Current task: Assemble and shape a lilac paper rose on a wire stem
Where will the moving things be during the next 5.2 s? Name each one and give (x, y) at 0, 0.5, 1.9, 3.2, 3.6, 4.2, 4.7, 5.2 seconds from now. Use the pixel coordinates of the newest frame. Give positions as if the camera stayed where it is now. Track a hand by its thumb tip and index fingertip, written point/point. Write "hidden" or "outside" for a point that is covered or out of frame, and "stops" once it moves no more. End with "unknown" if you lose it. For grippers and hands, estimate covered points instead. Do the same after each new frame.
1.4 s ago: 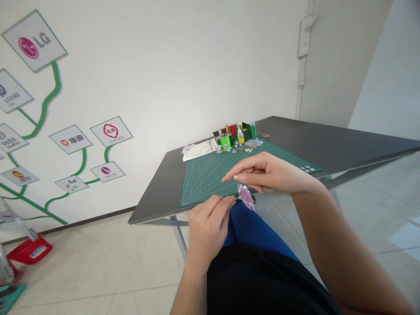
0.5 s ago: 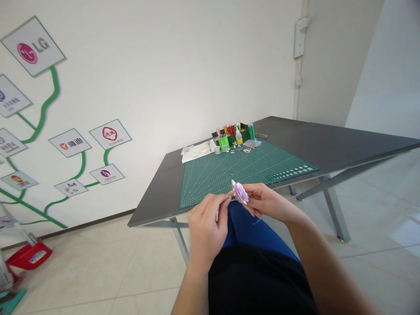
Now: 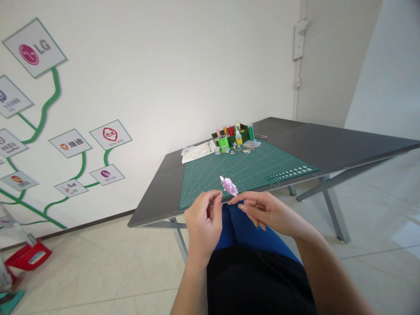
lilac paper rose on a wire stem: (229, 186) (241, 196) (225, 189) (228, 192) (235, 199) (238, 199) (239, 200) (236, 197)
thin green thread: (236, 205) hidden (230, 212) (238, 217) (231, 202) (223, 185) stops
left hand: (219, 197)/(223, 197) (226, 202)/(232, 204) (213, 197)/(218, 199) (217, 198)/(220, 200) (220, 202)/(226, 202) stops
right hand: (236, 206)/(228, 206) (238, 197)/(228, 190) (235, 214)/(227, 216) (252, 219)/(241, 228) (239, 195)/(227, 199) (227, 173)/(216, 177) (226, 170)/(216, 174) (225, 179)/(217, 182)

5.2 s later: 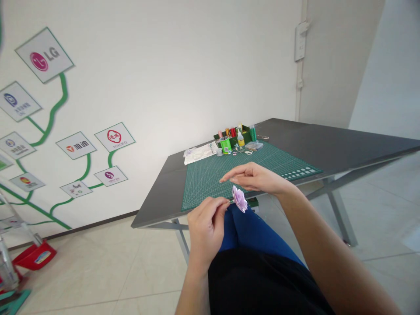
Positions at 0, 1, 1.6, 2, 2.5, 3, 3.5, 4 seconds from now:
lilac paper rose on a wire stem: (240, 199) (225, 189) (220, 188) (211, 187) (217, 184) (225, 185) (231, 185) (232, 186)
thin green thread: (226, 189) (233, 212) (228, 217) (229, 209) (242, 207) (235, 211) (234, 205) (236, 204)
left hand: (224, 202)/(231, 206) (219, 195)/(219, 196) (218, 195)/(216, 197) (211, 193)/(208, 197) (216, 190)/(214, 193) (221, 190)/(220, 191) (227, 191)/(225, 192) (228, 192)/(226, 194)
right hand: (228, 181)/(220, 184) (235, 212)/(228, 217) (229, 221)/(217, 217) (236, 214)/(224, 202) (238, 205)/(233, 199) (232, 207)/(225, 195) (232, 205)/(222, 200) (235, 205)/(225, 201)

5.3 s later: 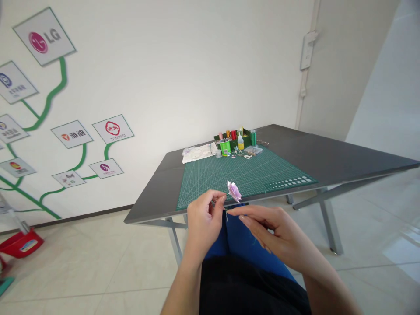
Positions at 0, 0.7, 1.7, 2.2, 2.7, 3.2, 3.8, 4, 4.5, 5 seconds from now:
lilac paper rose on a wire stem: (234, 192) (232, 190) (234, 193) (232, 191) (231, 191) (228, 191) (224, 191) (227, 197) (230, 198) (226, 196)
thin green thread: (230, 214) (231, 215) (234, 193) (233, 191) (232, 191) (231, 191) (228, 199) (215, 193) (210, 183) (209, 179)
left hand: (222, 197)/(226, 201) (221, 196)/(225, 199) (219, 197)/(224, 201) (218, 195)/(223, 199) (217, 195)/(222, 200) (214, 195)/(218, 200) (209, 197)/(214, 203) (210, 199)/(216, 204) (211, 200)/(216, 206) (209, 197)/(214, 203)
right hand: (240, 217)/(225, 218) (238, 217)/(224, 218) (235, 191)/(226, 195) (236, 191)/(227, 195) (235, 189)/(226, 195) (234, 191)/(224, 196) (230, 197)/(219, 203) (224, 191)/(214, 196) (214, 171)/(204, 178) (210, 169)/(203, 172)

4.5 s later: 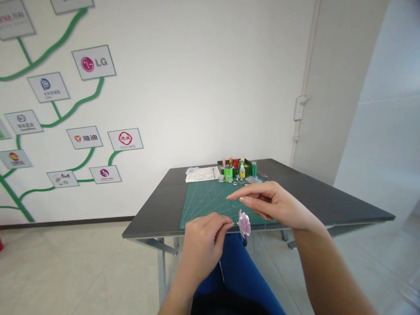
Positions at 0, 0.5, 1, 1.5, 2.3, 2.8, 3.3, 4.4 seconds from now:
lilac paper rose on a wire stem: (244, 223) (240, 221) (234, 213) (231, 193) (231, 178) (233, 182) (235, 189) (239, 191)
thin green thread: (232, 207) (226, 204) (229, 215) (230, 213) (241, 195) (237, 203) (235, 210) (237, 209)
left hand: (228, 222)/(232, 228) (226, 220)/(229, 225) (222, 217)/(225, 221) (223, 196)/(225, 199) (226, 180)/(225, 184) (226, 185)/(227, 188) (227, 192)/(228, 194) (229, 194)/(231, 197)
right hand: (238, 199)/(226, 202) (229, 196)/(219, 196) (228, 220)/(223, 223) (234, 214)/(228, 217) (244, 189)/(244, 191) (237, 199)/(232, 192) (234, 208)/(226, 197) (242, 210)/(230, 208)

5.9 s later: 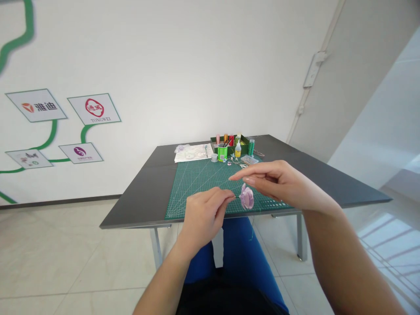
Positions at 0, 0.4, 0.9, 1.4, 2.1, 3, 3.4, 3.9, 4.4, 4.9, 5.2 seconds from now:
lilac paper rose on a wire stem: (246, 197) (242, 191) (234, 185) (225, 178) (220, 177) (227, 181) (229, 185) (233, 188) (235, 191) (237, 194) (238, 197)
thin green thread: (234, 185) (229, 178) (226, 183) (224, 201) (222, 206) (231, 197) (229, 183) (225, 177) (224, 178) (226, 181) (226, 182)
left hand: (231, 197)/(234, 200) (227, 192)/(229, 195) (220, 187)/(223, 190) (214, 184)/(216, 186) (211, 181)/(212, 184) (219, 185)/(218, 189) (220, 188)/(221, 192) (222, 192)/(224, 196) (224, 194)/(225, 197) (225, 197)/(226, 200) (226, 197)/(227, 201)
right hand: (241, 180)/(231, 184) (234, 172)/(224, 174) (228, 185)/(221, 188) (229, 200)/(221, 206) (229, 208)/(221, 213) (240, 193)/(233, 202) (235, 181)/(226, 186) (234, 174)/(222, 177) (232, 175)/(221, 175) (234, 177)/(222, 176) (233, 178)/(221, 177)

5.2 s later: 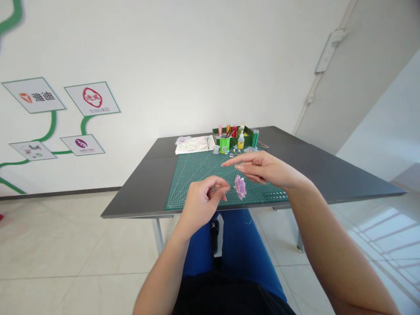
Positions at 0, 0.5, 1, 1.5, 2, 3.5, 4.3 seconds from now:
lilac paper rose on a wire stem: (240, 187) (235, 183) (232, 190) (228, 194) (231, 196) (235, 199) (252, 222)
thin green thread: (227, 171) (226, 178) (227, 209) (225, 221) (226, 224) (238, 239) (237, 209)
left hand: (227, 188)/(228, 191) (222, 187)/(223, 191) (216, 195)/(219, 199) (214, 199)/(220, 200) (217, 202)/(222, 203) (218, 206)/(223, 210) (230, 219)/(238, 225)
right hand: (235, 167)/(222, 167) (233, 180)/(223, 177) (237, 215)/(223, 210) (231, 228)/(218, 220) (231, 230)/(218, 222) (242, 260)/(250, 262) (249, 208)/(227, 200)

